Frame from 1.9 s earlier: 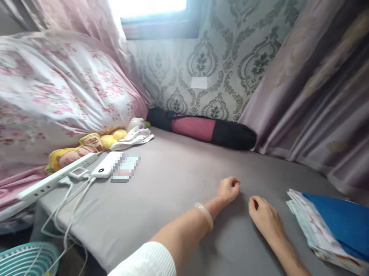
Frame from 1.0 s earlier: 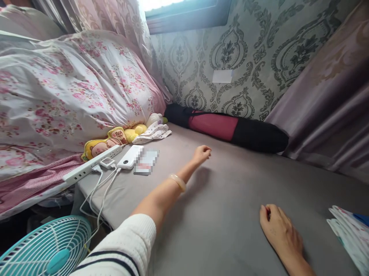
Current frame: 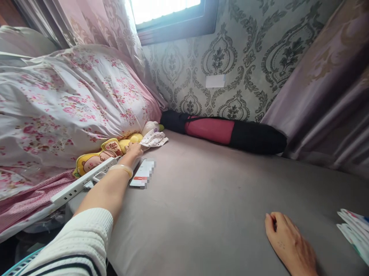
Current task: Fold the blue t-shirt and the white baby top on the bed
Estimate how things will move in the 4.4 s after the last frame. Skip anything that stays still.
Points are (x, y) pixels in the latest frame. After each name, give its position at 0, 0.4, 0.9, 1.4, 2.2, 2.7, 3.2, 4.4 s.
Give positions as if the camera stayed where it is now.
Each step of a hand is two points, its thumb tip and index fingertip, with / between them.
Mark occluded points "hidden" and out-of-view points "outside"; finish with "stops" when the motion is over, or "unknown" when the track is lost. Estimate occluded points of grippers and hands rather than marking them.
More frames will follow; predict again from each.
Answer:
white patterned baby top: (158, 139) (164, 136) (182, 153) (214, 167) (238, 184) (256, 206) (253, 206) (274, 204)
right hand: (270, 217)/(271, 224) (269, 217)/(271, 224) (270, 218)/(271, 223) (271, 219)/(270, 223) (262, 188)/(256, 190) (280, 194)/(276, 196) (255, 187)/(246, 183) (295, 193)/(288, 193)

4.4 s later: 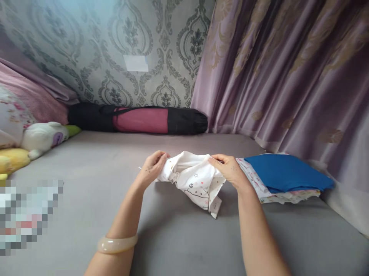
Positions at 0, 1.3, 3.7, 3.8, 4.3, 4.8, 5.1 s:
white patterned baby top: (191, 176) (194, 181) (161, 153) (169, 168) (178, 177) (171, 166) (171, 155)
left hand: (169, 156)/(170, 160) (173, 173)/(176, 173) (129, 137)/(128, 138) (131, 148)/(130, 148) (145, 138)/(141, 136) (140, 121)/(143, 125) (142, 120)/(144, 123)
right hand: (208, 159)/(207, 161) (208, 158)/(205, 158) (207, 143)/(205, 146) (207, 153)/(204, 154) (210, 155)/(205, 153) (210, 130)/(208, 133) (210, 125)/(206, 127)

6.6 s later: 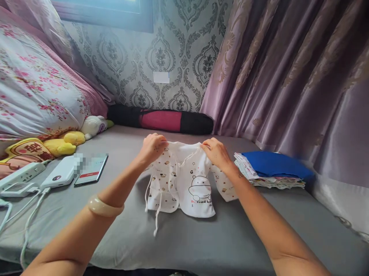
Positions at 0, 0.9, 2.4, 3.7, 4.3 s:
white patterned baby top: (182, 177) (183, 172) (182, 167) stops
left hand: (167, 143)/(167, 145) (174, 145)/(172, 147) (160, 144)/(158, 149) (147, 147)/(147, 146) (142, 150)/(143, 148)
right hand: (202, 145)/(202, 147) (197, 148)/(198, 149) (205, 150)/(206, 157) (225, 162)/(221, 159) (208, 161)/(204, 159)

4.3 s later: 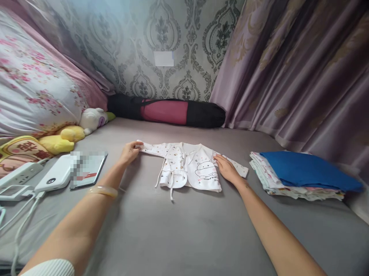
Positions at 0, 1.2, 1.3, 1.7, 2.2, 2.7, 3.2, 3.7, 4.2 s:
left hand: (142, 148)/(144, 145) (156, 181)/(161, 176) (154, 182)/(160, 177) (160, 181)/(161, 177) (183, 183)/(184, 180) (181, 174)/(178, 183) (185, 177)/(187, 183) (179, 168)/(178, 167) (180, 172)/(179, 163)
right hand: (218, 161)/(213, 157) (217, 186)/(217, 184) (219, 188)/(218, 184) (222, 189)/(215, 180) (190, 168)/(189, 170) (192, 175)/(190, 176) (187, 165)/(187, 167) (181, 172)/(177, 176) (212, 173)/(214, 174)

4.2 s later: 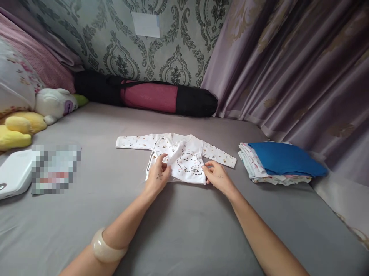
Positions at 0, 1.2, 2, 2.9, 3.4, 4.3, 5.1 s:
left hand: (170, 166)/(169, 156) (173, 168)/(175, 171) (150, 163)/(149, 165) (166, 163)/(165, 162) (168, 168)/(172, 159) (178, 171)/(184, 164) (171, 174)/(185, 167)
right hand: (203, 166)/(204, 166) (194, 139)/(192, 141) (174, 143)/(175, 144) (181, 141)/(177, 141) (180, 141)/(177, 139) (205, 163)/(203, 166) (203, 166)/(203, 170)

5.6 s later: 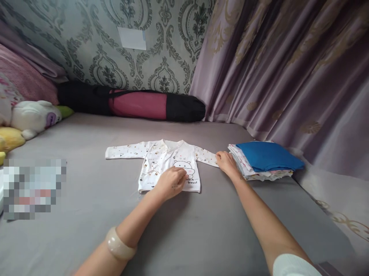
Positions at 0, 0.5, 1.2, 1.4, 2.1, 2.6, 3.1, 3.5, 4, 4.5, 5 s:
left hand: (186, 176)/(187, 181) (200, 181)/(196, 168) (178, 170)/(174, 158) (181, 169)/(174, 158) (169, 171)/(163, 160) (172, 173)/(165, 161) (132, 156)/(138, 154) (134, 159)/(137, 158) (144, 168)/(141, 172) (147, 166)/(140, 176) (149, 177)/(138, 183)
right hand: (217, 157)/(216, 159) (219, 153)/(218, 153) (175, 157)/(178, 150) (177, 151)/(181, 144) (153, 153)/(152, 149) (155, 147)/(159, 141) (150, 150)/(152, 142) (144, 159)/(149, 149) (149, 164)/(149, 155) (150, 162)/(150, 154) (173, 169)/(176, 158)

